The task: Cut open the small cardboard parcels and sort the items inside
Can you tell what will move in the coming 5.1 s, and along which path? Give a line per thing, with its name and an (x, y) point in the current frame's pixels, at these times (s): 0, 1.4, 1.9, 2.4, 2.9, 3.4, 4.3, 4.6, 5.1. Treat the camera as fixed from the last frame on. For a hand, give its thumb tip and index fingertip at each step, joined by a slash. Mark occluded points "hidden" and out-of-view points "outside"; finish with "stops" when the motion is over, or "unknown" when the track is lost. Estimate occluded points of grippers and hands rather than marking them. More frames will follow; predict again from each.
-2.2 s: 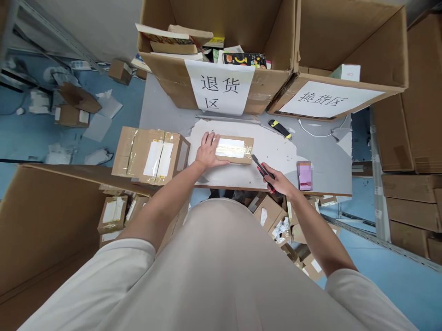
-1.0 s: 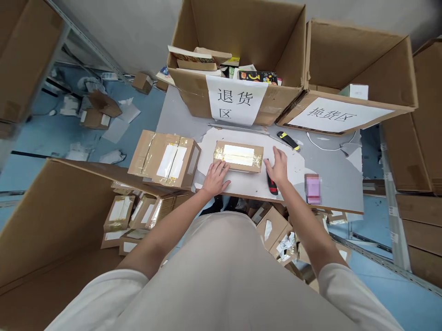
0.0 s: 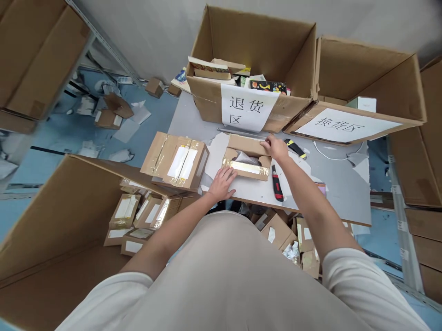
small taped cardboard parcel: (247, 161) (246, 165) (248, 160) (246, 163) (246, 165) (245, 162) (250, 149) stops
white foam wrapping sheet: (245, 158) (245, 158) (245, 158) (245, 158) (239, 160) (238, 158) (235, 151) (237, 167) (224, 175)
pink booklet: hidden hidden hidden hidden hidden hidden (257, 154) (250, 150) (267, 166)
left hand: (234, 190)/(237, 173) (220, 166)/(231, 147) (238, 170)/(232, 166) (229, 176)/(226, 149) (230, 179)/(224, 150) (231, 179)/(224, 150) (244, 160)/(250, 149) (242, 160)/(242, 151) (221, 173)/(222, 166)
right hand: (262, 143)/(265, 143) (262, 184)/(258, 180) (260, 173)/(260, 171) (274, 178)/(270, 170) (248, 162)/(252, 160) unknown

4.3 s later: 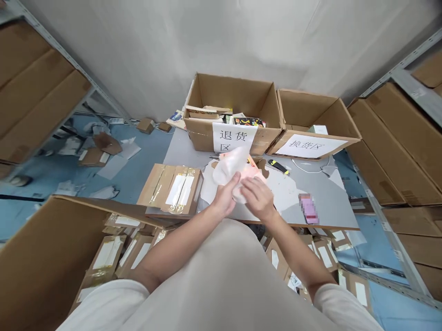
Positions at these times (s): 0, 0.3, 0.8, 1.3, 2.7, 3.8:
white foam wrapping sheet: (232, 170) (234, 183) (222, 194) (195, 182) (208, 179) (208, 179)
pink booklet: (249, 172) (238, 169) (255, 183) (274, 165) (252, 175) (260, 177)
left hand: (240, 176)/(242, 169) (237, 178)/(236, 172) (219, 193)/(219, 187) (190, 190)/(181, 171) (241, 187)/(243, 184) (251, 190)/(247, 185)
right hand: (244, 193)/(240, 190) (276, 185)/(274, 176) (275, 176)/(275, 175) (286, 177)/(289, 176) (274, 164)/(270, 163) (283, 158)/(276, 155)

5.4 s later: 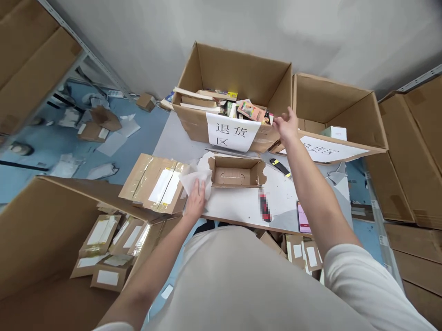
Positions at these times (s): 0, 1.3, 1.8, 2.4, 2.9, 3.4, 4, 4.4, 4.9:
small taped cardboard parcel: (236, 173) (280, 202) (381, 326) outside outside hidden hidden hidden hidden
small taped cardboard parcel: (167, 187) (167, 187) (167, 187) (167, 187) (167, 187) (174, 188) (178, 189) (217, 189) (231, 191)
white foam wrapping sheet: (196, 182) (233, 167) (290, 218) outside (308, 318) hidden hidden hidden hidden
left hand: (207, 201)/(204, 183) (242, 208)/(239, 193) (302, 263)/(296, 242) outside/(337, 322) (316, 275)/(309, 257) (199, 212)/(183, 199) (165, 208)/(163, 205) (193, 203)/(189, 187) (213, 203)/(208, 182)
right hand: (275, 116)/(284, 106) (271, 232)/(300, 221) (356, 320)/(368, 300) outside outside (275, 216)/(273, 208) (187, 172)/(188, 166) (233, 194)/(237, 191) (243, 209)/(251, 201)

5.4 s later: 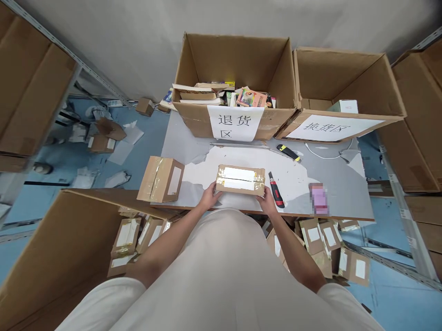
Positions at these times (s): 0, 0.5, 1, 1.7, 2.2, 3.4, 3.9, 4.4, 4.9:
left hand: (223, 193)/(219, 181) (220, 180)/(221, 182) (222, 202)/(216, 187) (221, 181)/(219, 190) (216, 179)/(218, 187) (215, 186)/(218, 186) (221, 196)/(221, 190) (225, 184)/(220, 181) (231, 190)/(232, 187)
right hand: (255, 196)/(260, 185) (262, 183)/(259, 183) (261, 201)/(262, 189) (263, 183)/(262, 188) unknown

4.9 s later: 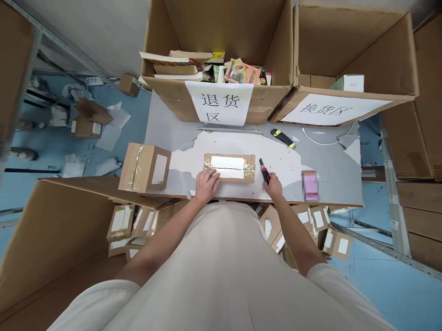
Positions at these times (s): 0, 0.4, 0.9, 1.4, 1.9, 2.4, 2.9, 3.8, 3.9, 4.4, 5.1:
small taped cardboard parcel: (230, 167) (229, 166) (229, 163) (229, 166) (231, 167) (231, 165) (234, 166) (234, 166) (236, 165) (235, 160) (231, 164)
red and black utility knife: (266, 173) (230, 170) (193, 167) (160, 165) (251, 179) (279, 189) (272, 184) (265, 198) (269, 205) (263, 220) (249, 222)
left hand: (218, 179)/(219, 175) (221, 180)/(222, 174) (220, 179)/(222, 174) (222, 181)/(224, 176) (223, 179)/(223, 174) (227, 184)/(223, 160) (228, 183)/(222, 153) (230, 181)/(224, 154) (230, 180)/(223, 153) (234, 177)/(215, 156) (223, 152)/(220, 136)
right hand: (266, 182)/(269, 176) (243, 171)/(233, 160) (237, 169)/(219, 166) (238, 171)/(222, 168) (286, 181)/(265, 173) (277, 186)/(278, 173) (268, 184)/(267, 171) (264, 197)/(263, 183) (264, 199)/(264, 185) (256, 189)/(256, 183) (251, 194)/(251, 191)

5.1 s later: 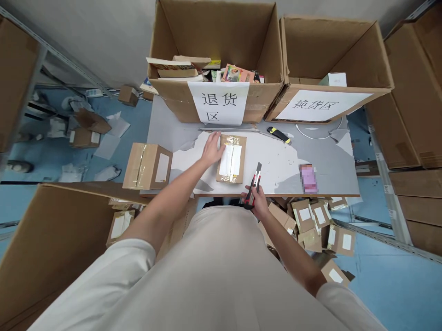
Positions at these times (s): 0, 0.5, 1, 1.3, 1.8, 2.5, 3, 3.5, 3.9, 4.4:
small taped cardboard parcel: (231, 159) (233, 155) (233, 158) (233, 157) (233, 155) (228, 157) (231, 169) stops
red and black utility knife: (255, 184) (264, 164) (265, 161) (263, 165) (263, 163) (265, 164) (260, 165) (261, 175) (262, 161) (228, 167)
left hand: (223, 147)/(220, 134) (214, 154)/(210, 153) (223, 168)/(218, 147) (231, 170)/(222, 146) (231, 170)/(222, 145) (219, 175)/(200, 155) (210, 168)/(211, 168) (213, 186)/(212, 176) (215, 173)/(210, 166) (220, 180)/(226, 177)
right hand: (253, 185)/(252, 184) (262, 164)/(263, 164) (263, 164)/(264, 156) (263, 169)/(262, 156) (265, 170)/(261, 157) (258, 170)/(261, 165) (254, 169)/(259, 167) (254, 184)/(258, 179) (254, 166)/(259, 165) (240, 171)/(225, 166)

